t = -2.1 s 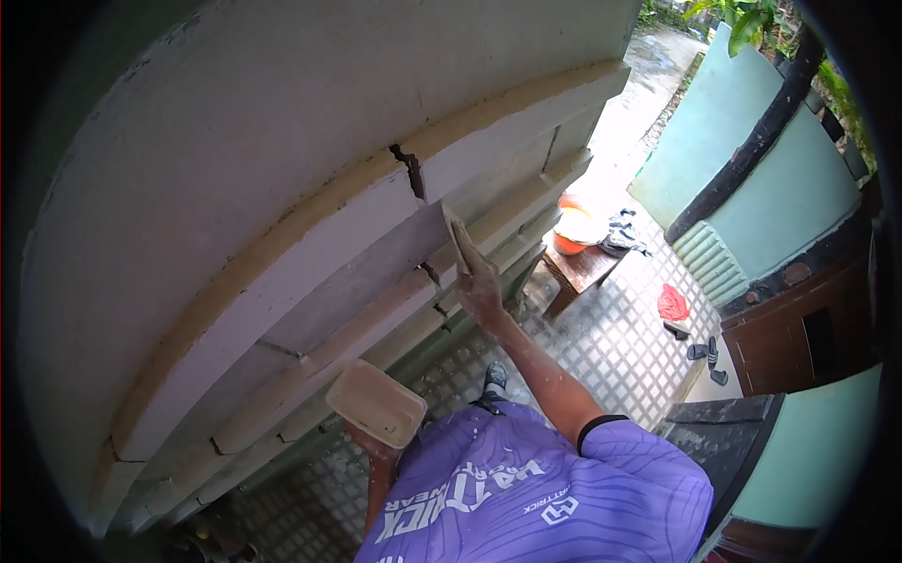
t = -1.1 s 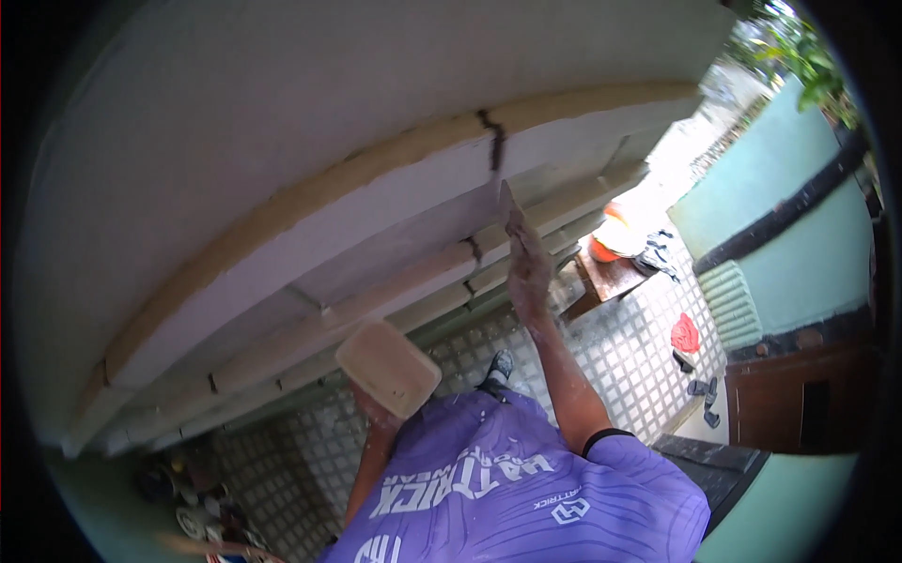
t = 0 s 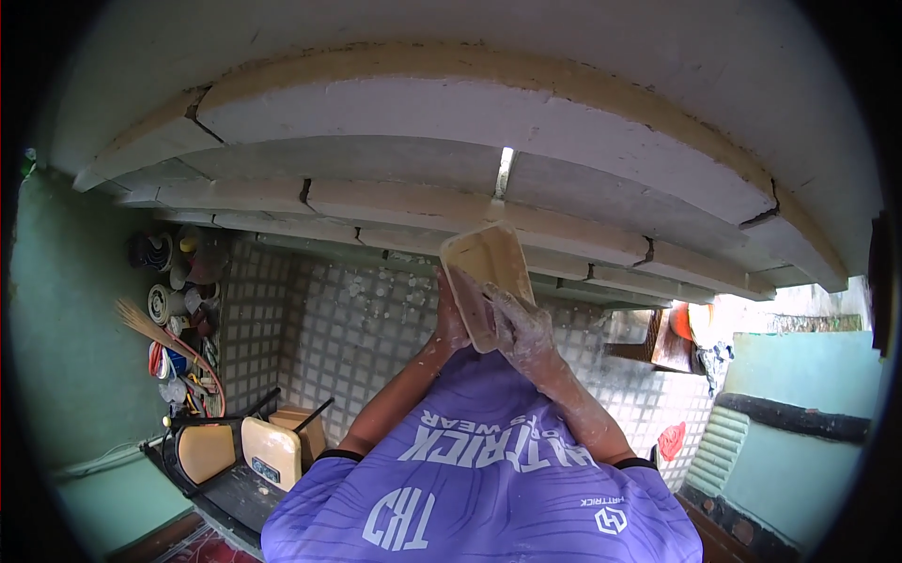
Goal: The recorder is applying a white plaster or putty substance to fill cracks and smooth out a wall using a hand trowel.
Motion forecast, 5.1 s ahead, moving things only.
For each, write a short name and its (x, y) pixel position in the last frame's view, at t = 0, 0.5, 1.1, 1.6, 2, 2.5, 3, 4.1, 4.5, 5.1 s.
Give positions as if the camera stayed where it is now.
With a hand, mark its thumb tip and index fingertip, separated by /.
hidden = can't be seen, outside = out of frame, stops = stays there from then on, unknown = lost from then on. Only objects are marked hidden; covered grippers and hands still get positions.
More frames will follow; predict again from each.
beige rectangular plastic tub: (486, 281) (487, 286) (487, 292) (491, 297) (464, 302) (443, 299) (460, 303) (476, 304) (482, 308) (482, 310)
red plaster-coated putty scraper: (476, 301) (490, 279) (487, 294) (500, 293) (548, 287) (730, 290) (701, 244) (728, 267) (701, 258) (745, 265)
left hand: (432, 269)/(477, 258) (430, 272)/(482, 258) (436, 276)/(480, 260) (443, 274)/(488, 262) (420, 288)/(455, 273) (402, 287)/(430, 270) (420, 287)/(450, 272) (437, 280)/(469, 272) (446, 282)/(478, 274) unknown
right hand: (495, 312)/(487, 287) (515, 286)/(514, 252) (505, 293)/(502, 269) (507, 285)/(507, 265) (573, 285)/(573, 269) (731, 308)/(740, 303) (689, 270)/(712, 254) (697, 280)/(719, 271) (685, 274)/(702, 262) (727, 271)/(742, 263)

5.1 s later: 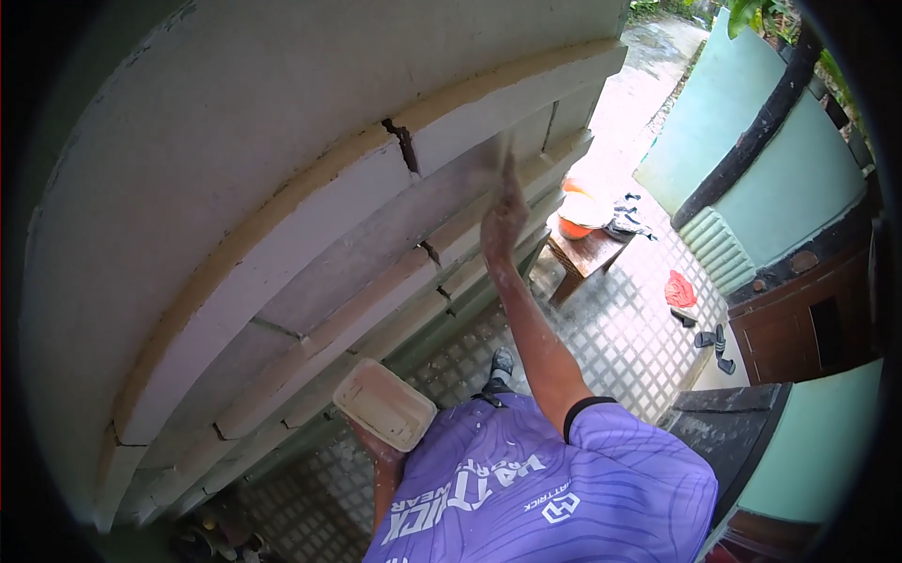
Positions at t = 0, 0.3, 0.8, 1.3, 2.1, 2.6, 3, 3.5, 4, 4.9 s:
beige rectangular plastic tub: (384, 404) (384, 405) (389, 404) (386, 400) (384, 399) (382, 399) (383, 400) (382, 400) (384, 386) (381, 398)
red plaster-coated putty scraper: (506, 162) (424, 215) (436, 212) (421, 224) (473, 169) (474, 180) (482, 176) (472, 174) (396, 365) (376, 410)
right hand: (495, 187)/(504, 163) (454, 239)/(445, 206) (458, 233)/(450, 206) (464, 250)/(454, 215) (473, 201)/(471, 178) (464, 204)/(473, 179) (471, 212)/(477, 191) (467, 188)/(475, 163) (419, 353)/(414, 337) (397, 408)/(382, 389)

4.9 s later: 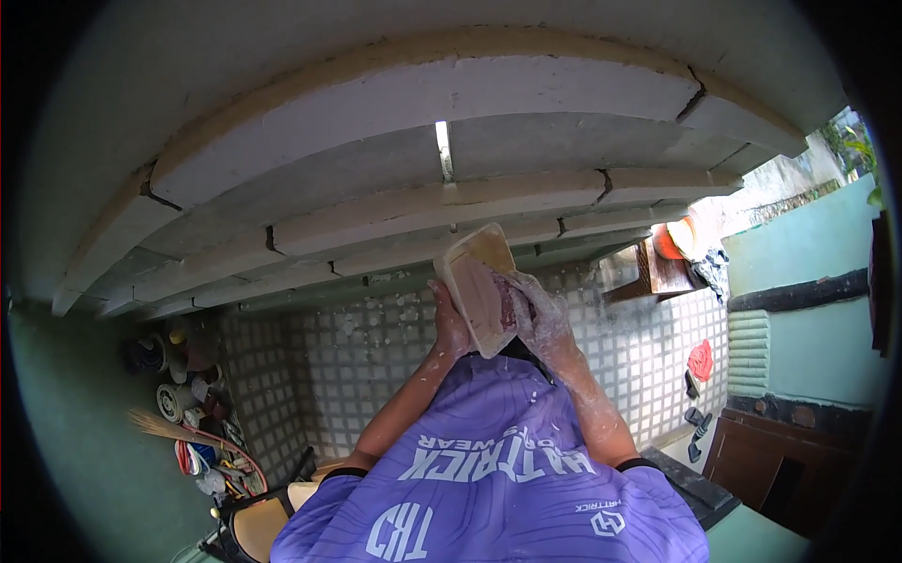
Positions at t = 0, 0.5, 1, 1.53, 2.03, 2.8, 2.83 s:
beige rectangular plastic tub: (479, 286) (489, 280) (501, 276) (520, 278) (483, 293) (444, 284) (443, 283)
red plaster-coated putty scraper: (488, 293) (495, 289) (520, 264) (555, 255) (656, 198) (676, 147) (666, 146)
left hand: (427, 280)/(470, 266) (436, 265)/(481, 254) (457, 263)/(489, 246) (479, 260)/(508, 250) (446, 284)/(465, 267) (409, 258)/(440, 252) (407, 256)/(439, 251)
right hand: (510, 302)/(509, 275) (511, 281)/(509, 267) (531, 261)/(530, 243) (576, 246)/(571, 231) (658, 218)/(670, 206) (663, 169)/(684, 148) (652, 166)/(671, 145)

